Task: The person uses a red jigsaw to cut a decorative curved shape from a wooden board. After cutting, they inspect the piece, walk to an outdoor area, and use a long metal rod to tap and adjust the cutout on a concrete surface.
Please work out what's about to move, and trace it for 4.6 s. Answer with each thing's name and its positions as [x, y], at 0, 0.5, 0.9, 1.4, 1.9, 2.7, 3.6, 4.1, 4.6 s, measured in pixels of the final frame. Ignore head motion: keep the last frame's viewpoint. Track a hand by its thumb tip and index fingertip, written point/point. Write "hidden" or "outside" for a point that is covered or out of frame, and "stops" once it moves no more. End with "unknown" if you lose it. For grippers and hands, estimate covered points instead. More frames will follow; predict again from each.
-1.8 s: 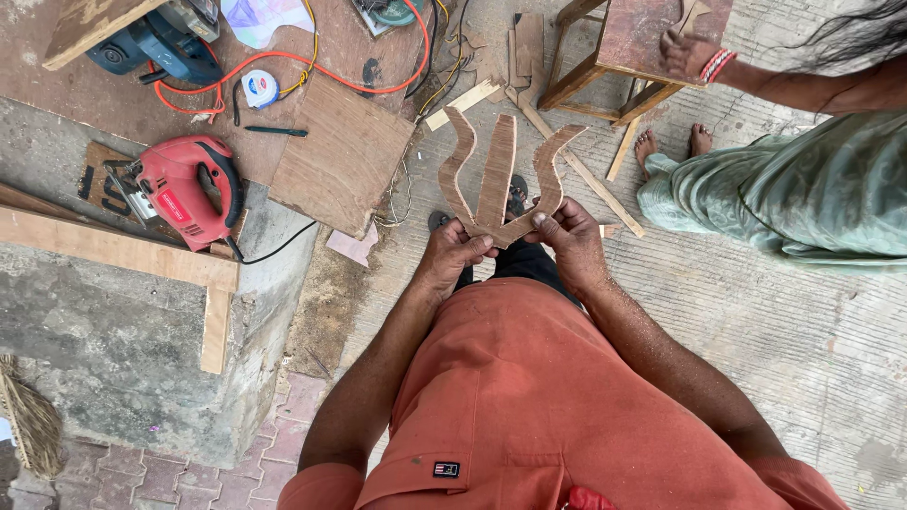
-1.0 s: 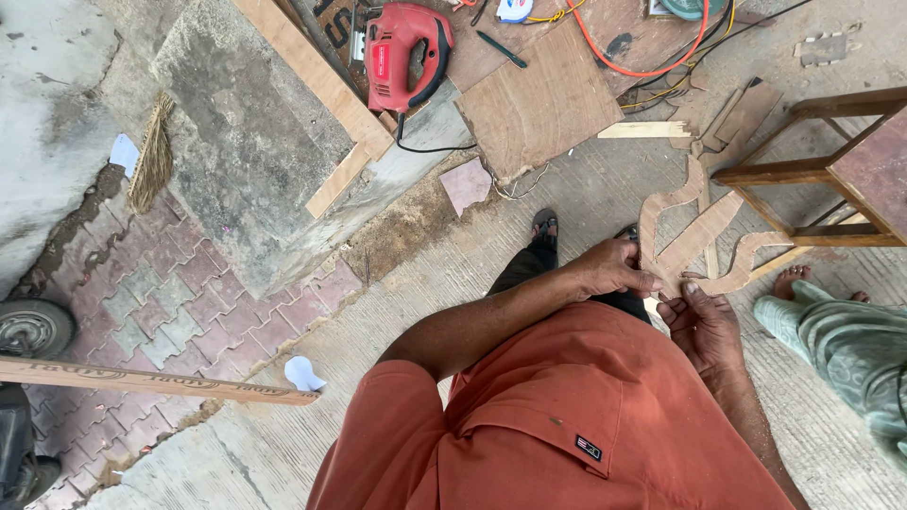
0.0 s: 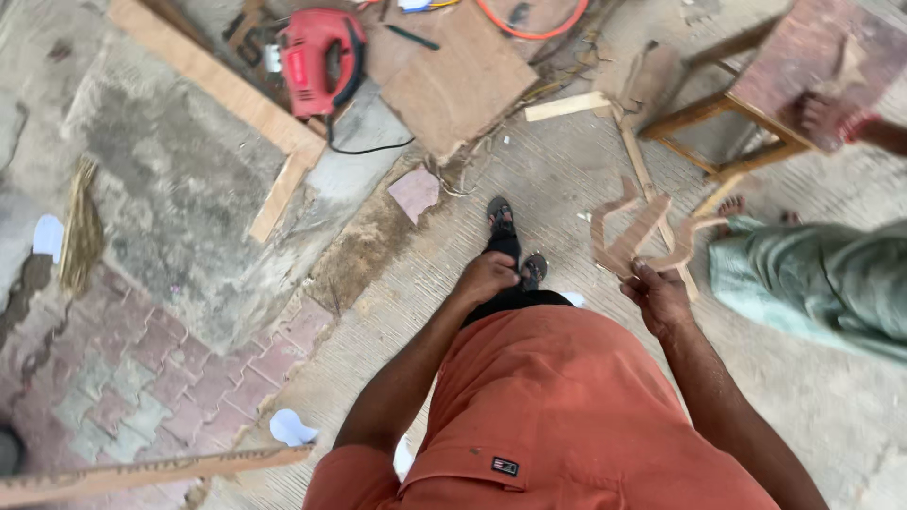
trident-shaped plywood cutout: [638, 231] [642, 348] [640, 330] [620, 341] [647, 416] outside outside outside outside
left hand: [524, 276]/[518, 260] [491, 328]/[487, 311] [474, 305]/[474, 290] [493, 299]/[495, 285] [533, 337]/[530, 318] [662, 403]/[662, 378] outside outside outside
right hand: [637, 261]/[636, 254] [637, 353]/[632, 352] [631, 357]/[629, 350] [606, 376]/[603, 367] [631, 440]/[629, 428] outside outside outside outside

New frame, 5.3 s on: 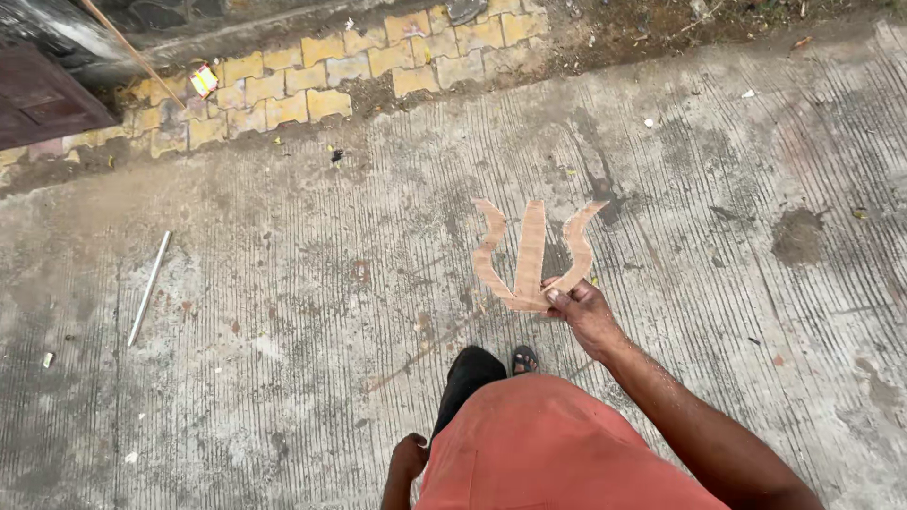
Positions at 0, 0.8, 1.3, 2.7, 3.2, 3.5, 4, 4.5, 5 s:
trident-shaped plywood cutout: [531, 255] [555, 93] outside outside outside outside outside outside outside
left hand: [438, 449]/[425, 441] [434, 146]/[430, 144] [429, 138]/[419, 141] outside outside outside outside outside outside
right hand: [552, 292]/[546, 286] [562, 118]/[558, 120] outside outside outside outside outside outside outside

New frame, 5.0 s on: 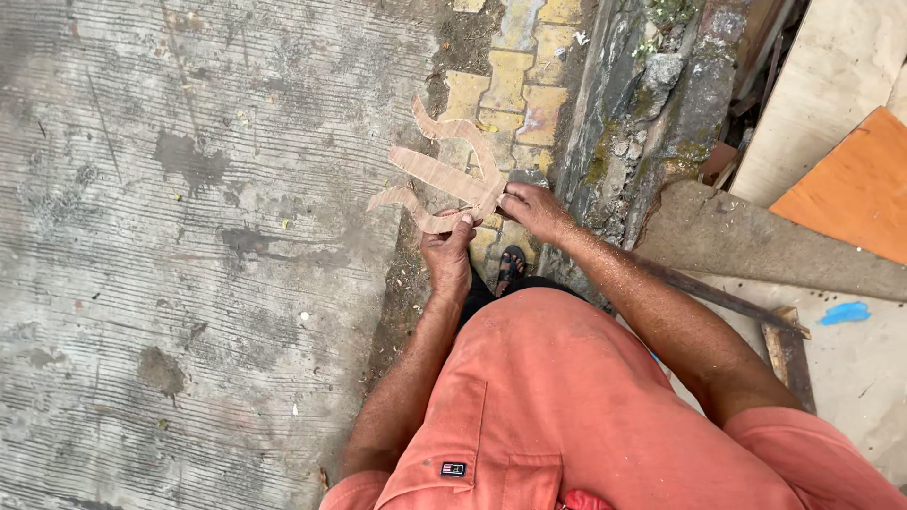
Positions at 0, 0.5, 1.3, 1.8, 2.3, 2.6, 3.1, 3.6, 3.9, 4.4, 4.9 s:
trident-shaped plywood cutout: [442, 174] [434, 188] [445, 174] [432, 193] [440, 183] [440, 184] [443, 176] [409, 200] [370, 151] [363, 141] [343, 203]
long dark wooden stick: [666, 275] [760, 313] [544, 213] [547, 217] [550, 220] [545, 220] [547, 210] [662, 292] [576, 260] [572, 253] [560, 278]
short dark wooden plank: [791, 366] [785, 334] hidden hidden hidden hidden hidden [800, 359] [806, 371] [793, 374] [778, 376]
left hand: [467, 217]/[457, 211] [464, 228]/[452, 222] [486, 259]/[476, 245] [480, 236]/[470, 224] [487, 224]/[476, 218] [486, 228]/[478, 223] [481, 215]/[476, 211] [466, 253]/[461, 238] [455, 301]/[450, 294] [429, 282]/[423, 274] [451, 313]/[449, 307]
right hand: [500, 201]/[501, 198] [490, 203]/[488, 210] [502, 195]/[498, 199] [494, 209]/[488, 214] [502, 201]/[498, 208] [502, 203]/[496, 207] [501, 190]/[497, 193] [468, 217]/[470, 224] [426, 177]/[433, 187] [412, 166]/[417, 176] [388, 218]/[394, 224]

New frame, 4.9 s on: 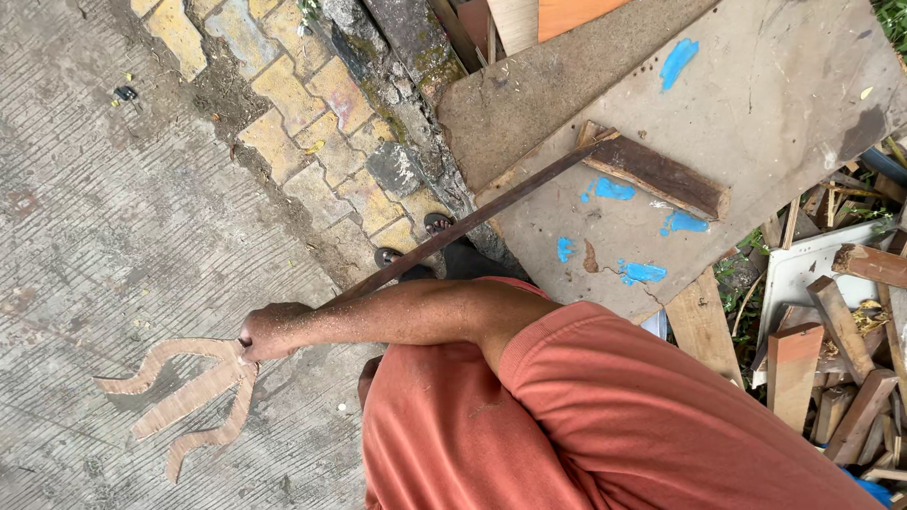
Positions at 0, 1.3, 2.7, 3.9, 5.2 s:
trident-shaped plywood cutout: [188, 397] [198, 406] [158, 334] [178, 399] [203, 392]
long dark wooden stick: [451, 234] [453, 241] [337, 259] [458, 231] [477, 241]
short dark wooden plank: [655, 174] [653, 173] hidden [672, 173] [675, 178]
left hand: [390, 350]/[387, 344] [387, 344]/[395, 343] [283, 330]/[270, 313] [238, 372]/[245, 365] [274, 367]/[260, 357]
right hand: [239, 366]/[257, 356] [246, 377]/[264, 365] [236, 290]/[231, 281] [267, 328]/[245, 294] [507, 247]/[502, 216]

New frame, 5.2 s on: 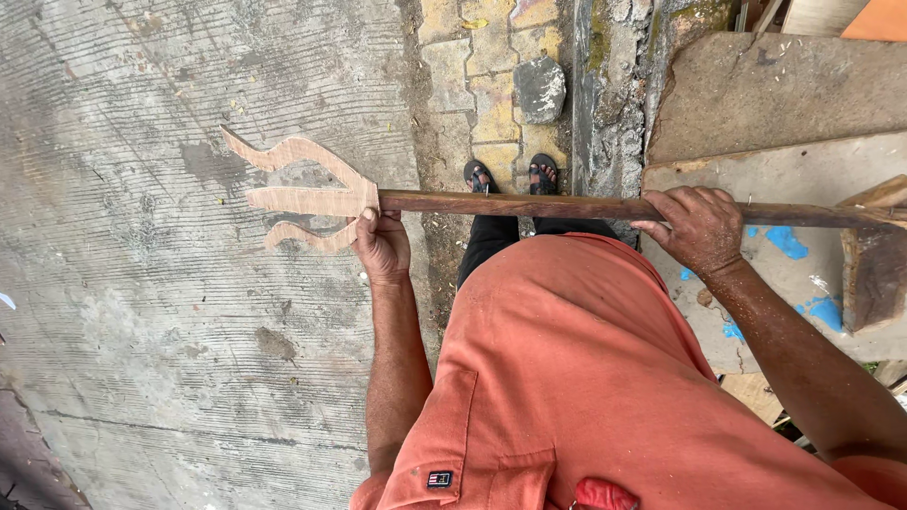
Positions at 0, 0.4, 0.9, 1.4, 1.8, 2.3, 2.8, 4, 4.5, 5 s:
trident-shaped plywood cutout: [309, 200] [316, 198] [330, 206] [341, 210] [358, 188] [637, 122] [715, 117] stops
long dark wooden stick: [616, 208] [626, 218] [630, 209] [594, 206] [583, 224] [623, 232] [626, 225] [591, 203] [556, 169] [573, 157]
short dark wooden plank: [876, 262] outside outside [878, 262] [865, 263] [861, 266] [841, 269] [856, 288] [789, 301] [670, 261]
left hand: [369, 214]/[360, 198] [374, 213]/[372, 202] [379, 219]/[375, 207] [358, 220]/[365, 215] [345, 228]/[345, 217] [598, 122]/[598, 115] [542, 239]/[534, 225] [512, 224]/[483, 215] [472, 192]/[453, 178] [484, 179]/[470, 167]
right hand: [635, 229]/[652, 198] [646, 238]/[664, 207] [636, 230]/[646, 194] [595, 221]/[602, 186] [584, 238]/[593, 213] [578, 250]/[591, 228] [580, 246]/[593, 220] [828, 293]/[872, 249] [781, 303]/[824, 284] [646, 250]/[696, 276]

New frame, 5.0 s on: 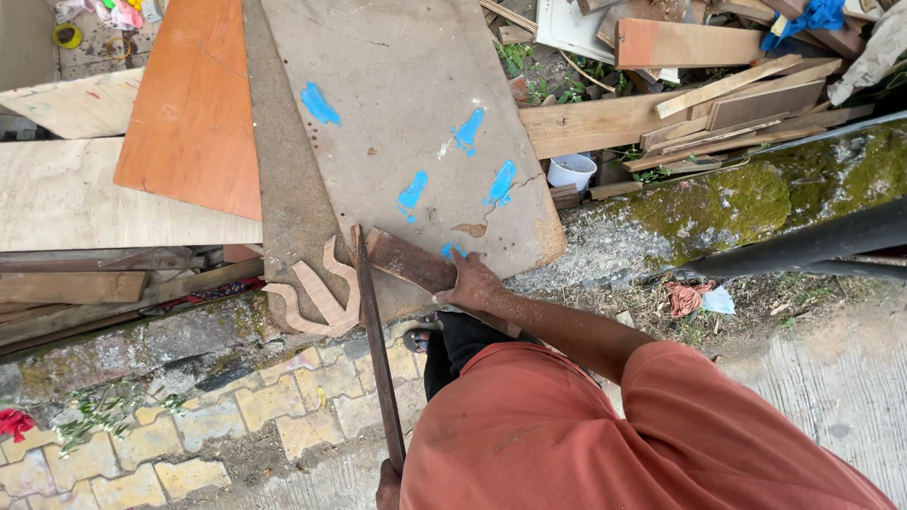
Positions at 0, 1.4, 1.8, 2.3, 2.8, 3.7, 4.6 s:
long dark wooden stick: [380, 361] [425, 394] [432, 391] [427, 402] [415, 412] [422, 391] [362, 459]
short dark wooden plank: [442, 276] [423, 309] [420, 306] [419, 302] [417, 305] [424, 305] [406, 310]
left hand: [407, 447]/[401, 457] [460, 442]/[447, 450] [476, 446]/[467, 451] [472, 471]/[464, 473] [464, 497]/[457, 498] [460, 465]/[452, 469] outside
right hand: [435, 304]/[453, 246] [429, 376]/[449, 317] [427, 367]/[454, 313] [426, 365]/[454, 309] [428, 363]/[450, 307] [402, 365]/[447, 320] [424, 357]/[442, 307]

